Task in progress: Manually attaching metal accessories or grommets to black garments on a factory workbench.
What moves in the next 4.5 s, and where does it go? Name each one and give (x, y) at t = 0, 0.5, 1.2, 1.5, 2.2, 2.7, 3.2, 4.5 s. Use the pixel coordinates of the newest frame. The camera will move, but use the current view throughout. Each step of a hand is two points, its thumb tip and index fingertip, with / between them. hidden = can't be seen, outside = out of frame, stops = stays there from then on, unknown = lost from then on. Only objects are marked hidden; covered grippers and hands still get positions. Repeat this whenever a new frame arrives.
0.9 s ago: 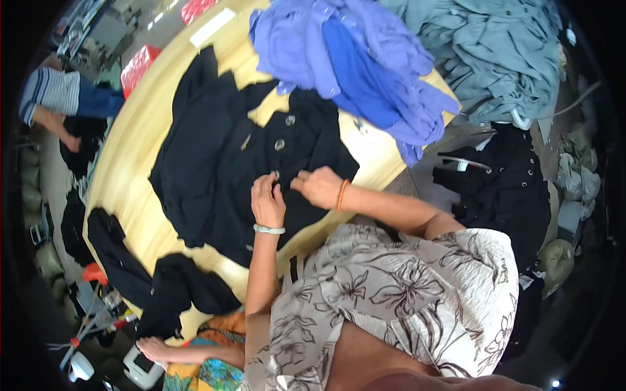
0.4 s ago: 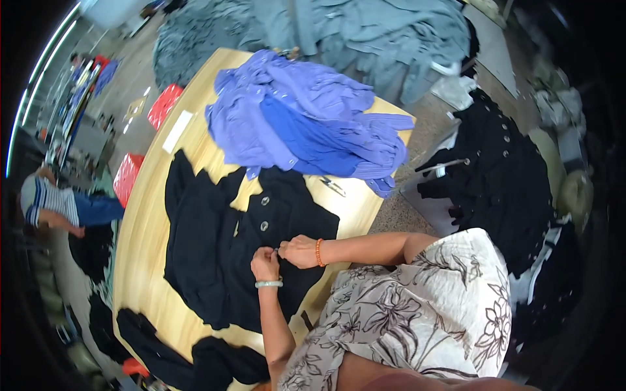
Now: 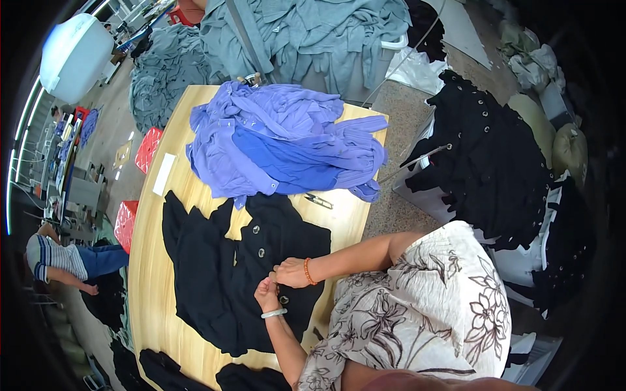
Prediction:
black garment with metal buttons: (235, 272) (238, 276) (237, 277) (241, 276) (239, 287) (236, 288) (234, 289) (245, 283)
left hand: (274, 279)/(274, 278) (277, 280)/(277, 279) (285, 288)/(283, 282) (286, 285)/(286, 280) (277, 261)/(272, 255) (290, 252)/(288, 252) (294, 254)/(291, 252) (283, 249)/(279, 242)
right hand: (284, 280)/(280, 276) (285, 281)/(281, 276) (298, 280)/(295, 279) (303, 276)/(298, 276) (302, 256)/(300, 255) (299, 258)/(293, 256) (299, 258)/(289, 253) (315, 245)/(311, 241)

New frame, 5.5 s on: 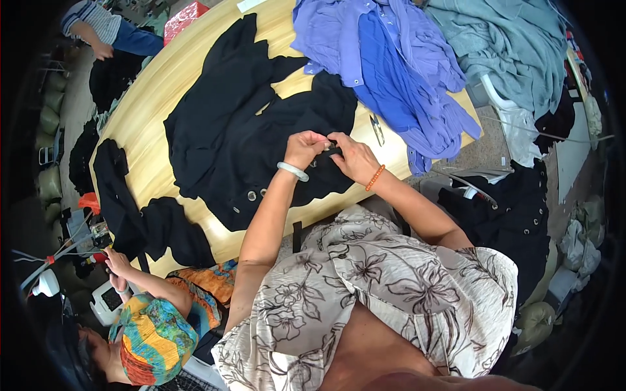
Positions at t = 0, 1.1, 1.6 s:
left hand: (327, 143)/(326, 140) (320, 159)/(324, 155) (314, 170)/(318, 165)
right hand: (335, 155)/(334, 141) (342, 168)/(335, 164) (325, 177)/(321, 177)

